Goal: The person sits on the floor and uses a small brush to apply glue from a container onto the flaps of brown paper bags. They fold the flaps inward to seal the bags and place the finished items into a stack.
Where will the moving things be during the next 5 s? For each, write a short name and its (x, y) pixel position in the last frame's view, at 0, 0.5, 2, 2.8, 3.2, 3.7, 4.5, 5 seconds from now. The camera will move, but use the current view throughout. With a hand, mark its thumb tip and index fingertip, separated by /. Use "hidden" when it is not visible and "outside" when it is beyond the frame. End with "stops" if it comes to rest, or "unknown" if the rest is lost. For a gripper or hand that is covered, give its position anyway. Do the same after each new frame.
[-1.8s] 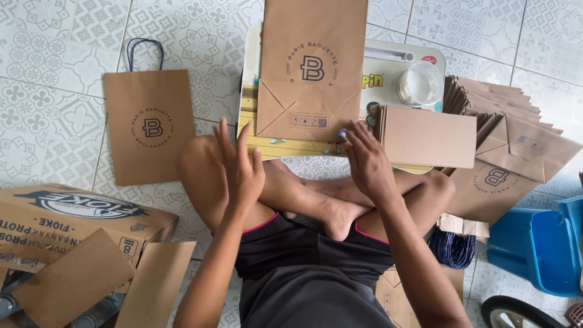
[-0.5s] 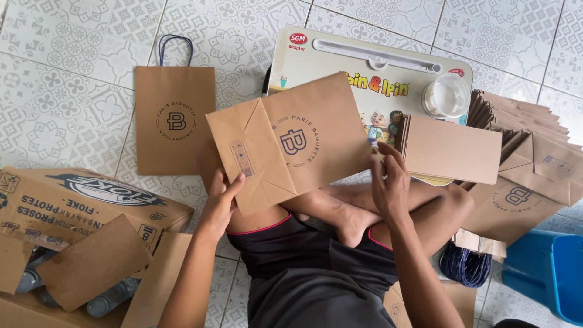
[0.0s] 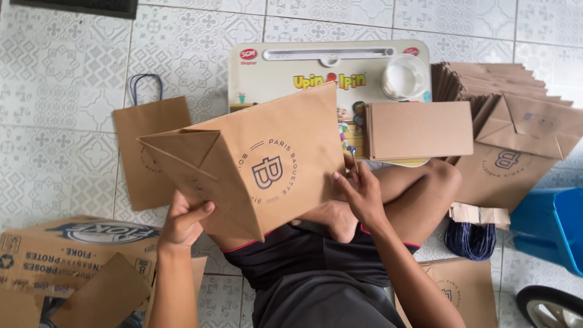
brown Paris Baguette paper bag: (255, 164) (401, 126) (483, 72) stops
brown Paris Baguette paper bag: (451, 293) (451, 293) (448, 247) (449, 275) (461, 219) (331, 92) (278, 64) (283, 78)
small glue brush: (353, 157) (477, 202) (508, 281) (503, 322) (536, 296) (399, 125) (399, 46) (394, 53)
left hand: (212, 207)/(196, 168) (343, 129)/(337, 99) (450, 246)/(441, 224) (439, 258)/(444, 251) (419, 215)/(416, 208) (292, 107)/(288, 98) (249, 112)/(260, 99) (271, 143)/(268, 115)
right hand: (340, 177)/(356, 185) (445, 199)/(464, 222) (490, 271)/(498, 279) (489, 308)/(482, 316) (506, 270)/(501, 290) (387, 135)/(391, 152) (397, 63)/(392, 56) (400, 56)/(405, 59)

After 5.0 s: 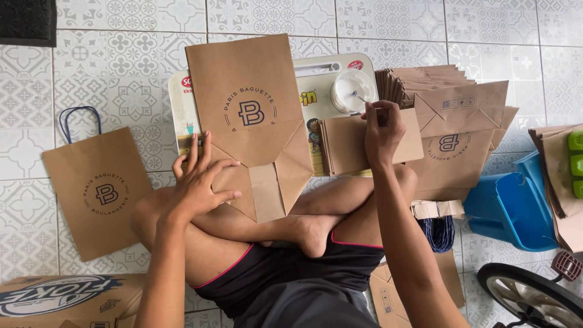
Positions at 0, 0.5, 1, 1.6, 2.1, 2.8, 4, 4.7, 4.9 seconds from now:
brown Paris Baguette paper bag: (251, 123) (249, 116) (249, 119) (242, 112) (242, 112) (242, 112) (254, 119) (250, 112) (252, 113)
rectangular cardboard insert: (364, 141) (364, 141) (364, 141) (364, 141) (364, 141) (364, 141) (382, 143) (324, 163) (297, 155)
left hand: (241, 194)/(237, 164) (243, 192)/(249, 177) (243, 194)/(254, 152) (294, 199)/(287, 155) (308, 276)/(286, 177) (250, 163)/(248, 166) (235, 163)/(232, 159) (229, 157)/(219, 113) (228, 155)/(221, 113)
right hand: (369, 102)/(374, 105) (409, 101)/(410, 97) (403, 134)/(431, 118) (317, 183)/(307, 197) (316, 253)/(288, 174) (359, 146)/(363, 130) (425, 153)/(443, 148) (362, 159)/(371, 146) (330, 154)/(351, 147)

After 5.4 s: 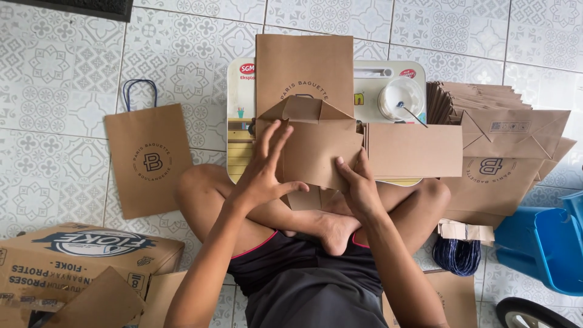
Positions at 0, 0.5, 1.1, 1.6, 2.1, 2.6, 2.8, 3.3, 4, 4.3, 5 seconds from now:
brown Paris Baguette paper bag: (304, 105) (310, 110) (306, 102) (305, 103) (306, 102) (313, 106) (307, 108) (305, 109) (302, 110) (301, 109) (282, 116)
rectangular cardboard insert: (314, 153) (309, 153) (287, 145) (285, 147) (290, 144) (305, 148) (300, 148) (299, 144) (300, 143) (297, 144) (299, 152)
left hand: (310, 191)/(293, 127) (302, 191)/(303, 142) (264, 151)/(279, 134) (256, 151)/(277, 135) (255, 157)/(283, 133) (298, 180)/(315, 148) (303, 185)/(310, 176) (311, 172)/(316, 163) (306, 161)/(311, 148) (283, 153)/(276, 114) (296, 164)/(286, 143)
right hand: (339, 157)/(349, 139) (326, 150)/(353, 133) (319, 156)/(308, 150) (323, 151)/(329, 140) (364, 127)/(344, 127) (358, 134)/(343, 135) (351, 137)/(339, 136) (323, 160)/(329, 132) (318, 158)/(315, 140) (314, 163)/(311, 142) (416, 128)/(426, 119)

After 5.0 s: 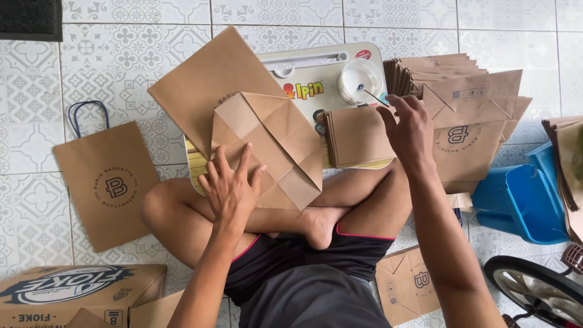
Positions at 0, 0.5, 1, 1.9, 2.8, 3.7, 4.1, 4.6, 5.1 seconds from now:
brown Paris Baguette paper bag: (239, 118) (230, 126) (229, 126) (230, 129) (222, 137) (214, 139) (215, 129) stops
small glue brush: (373, 96) (371, 92) (377, 88) (377, 105) (292, 147) (267, 158) (264, 153) (287, 167) (304, 141)
left hand: (264, 166)/(249, 146) (261, 170)/(243, 155) (260, 152)/(259, 138) (252, 146)/(248, 122) (254, 172)/(251, 105) (261, 210)/(241, 177) (256, 200)/(237, 177) stops
right hand: (378, 110)/(387, 99) (376, 102)/(381, 99) (390, 93)/(388, 96) (403, 86)/(392, 91) (310, 153)/(306, 157) (287, 158)/(285, 159) (287, 162)/(284, 158) (309, 167)/(304, 165) (321, 155)/(319, 149)

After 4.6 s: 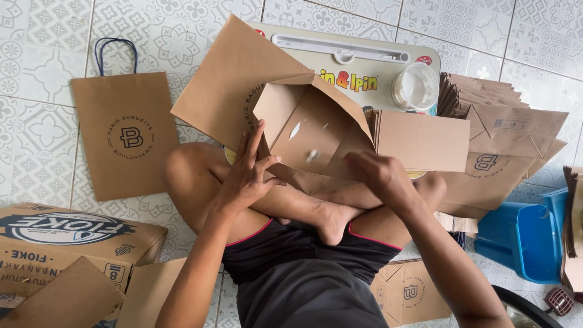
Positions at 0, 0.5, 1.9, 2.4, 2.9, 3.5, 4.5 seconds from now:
small glue brush: (330, 158) (351, 136) hidden (316, 159) (348, 113) (331, 159) (351, 117)
right hand: (352, 163)/(346, 159) (364, 154)/(363, 146) (345, 127)/(343, 132) (337, 169)/(334, 171) (360, 134)/(360, 135) (355, 167)/(355, 167) (363, 134)/(362, 131)

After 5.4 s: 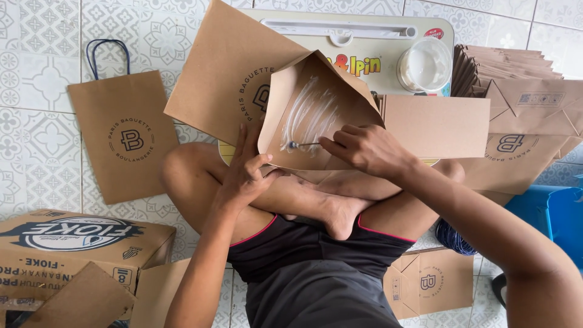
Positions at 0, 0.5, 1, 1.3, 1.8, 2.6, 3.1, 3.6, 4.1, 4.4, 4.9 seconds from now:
small glue brush: (308, 144) (314, 138) (334, 91) (306, 117) (357, 112) (342, 106) (314, 151) (312, 122) (306, 143) (297, 150) (300, 128)
right hand: (335, 145)/(328, 143) (336, 145)/(334, 144) (351, 101)/(355, 105) (329, 129)/(329, 129) (377, 127)/(376, 130) (363, 129)/(357, 127) (336, 152)/(331, 155) (336, 128)/(333, 128) (329, 148)/(320, 144) (319, 162)/(323, 161) (329, 139)/(317, 134)

